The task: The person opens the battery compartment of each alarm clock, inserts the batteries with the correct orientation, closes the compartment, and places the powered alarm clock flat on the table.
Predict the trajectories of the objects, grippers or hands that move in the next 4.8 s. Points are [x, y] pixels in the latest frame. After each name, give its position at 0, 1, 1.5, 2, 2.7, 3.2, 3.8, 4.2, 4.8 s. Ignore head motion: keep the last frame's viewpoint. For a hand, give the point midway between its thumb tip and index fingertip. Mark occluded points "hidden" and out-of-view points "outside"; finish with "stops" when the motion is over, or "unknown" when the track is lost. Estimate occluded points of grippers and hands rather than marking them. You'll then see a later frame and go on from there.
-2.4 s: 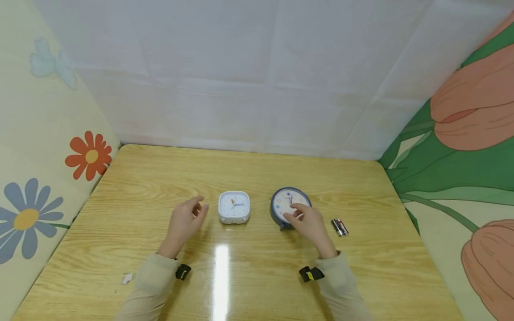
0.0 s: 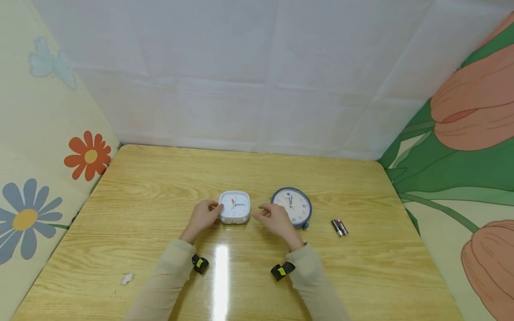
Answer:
right hand: [257, 212] [248, 208] [249, 209] [250, 207] [251, 206] [251, 203] [247, 202] stops

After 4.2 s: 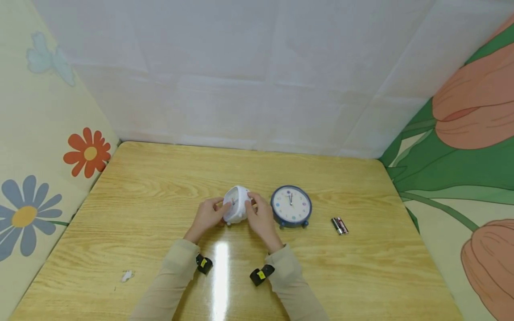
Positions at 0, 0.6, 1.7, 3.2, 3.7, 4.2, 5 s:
left hand: [231, 204] [230, 202] [231, 204] [230, 207] [227, 205] [223, 205] [221, 208]
right hand: [248, 199] [245, 199] [243, 202] [239, 203] [239, 204] [241, 207] [244, 209]

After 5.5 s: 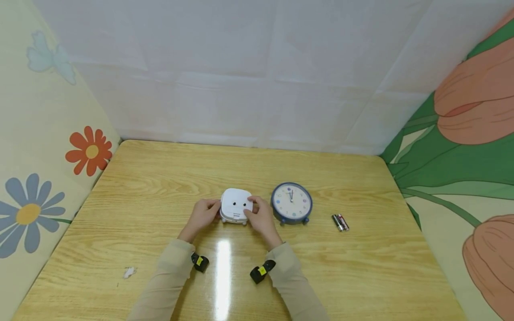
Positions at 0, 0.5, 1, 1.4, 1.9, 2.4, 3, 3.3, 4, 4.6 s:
right hand: [247, 206] [248, 204] [250, 205] [249, 207] [241, 215] stops

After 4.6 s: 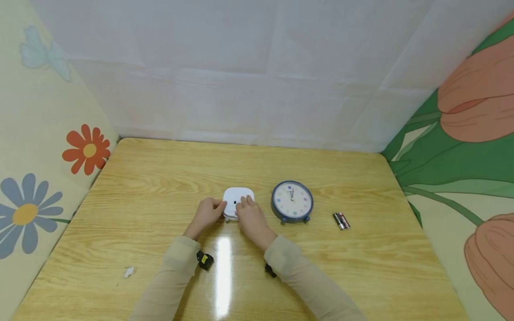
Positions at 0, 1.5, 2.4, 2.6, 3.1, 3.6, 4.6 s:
white battery cover: [232, 210] [234, 207] [238, 207] [238, 206] [242, 206] [245, 210] [256, 232]
right hand: [239, 211] [240, 207] [244, 206] [244, 207] [243, 208] [245, 212] [259, 235]

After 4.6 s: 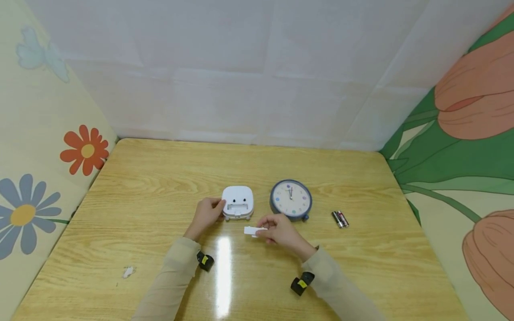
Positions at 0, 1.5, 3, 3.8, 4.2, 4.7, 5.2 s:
white battery cover: [255, 231] [260, 245] stops
right hand: [258, 234] [265, 249] [285, 236] [315, 221] [331, 217] [341, 218] [344, 222]

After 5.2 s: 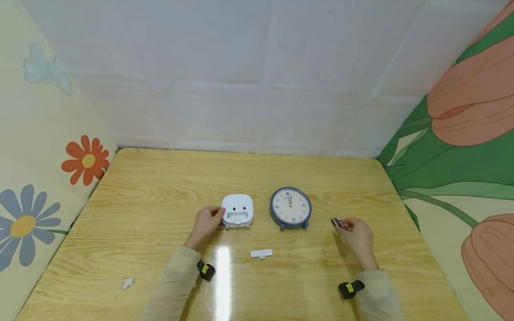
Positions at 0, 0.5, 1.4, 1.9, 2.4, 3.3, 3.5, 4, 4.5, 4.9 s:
black AA battery: [335, 224] [336, 224] [333, 225] [335, 220] [332, 215] [319, 208] [317, 206] [310, 203] [301, 201] [293, 200]
right hand: [344, 227] [343, 232] [340, 233] [342, 228] [338, 220] [326, 213] [324, 210] [318, 206] [308, 205] [300, 205]

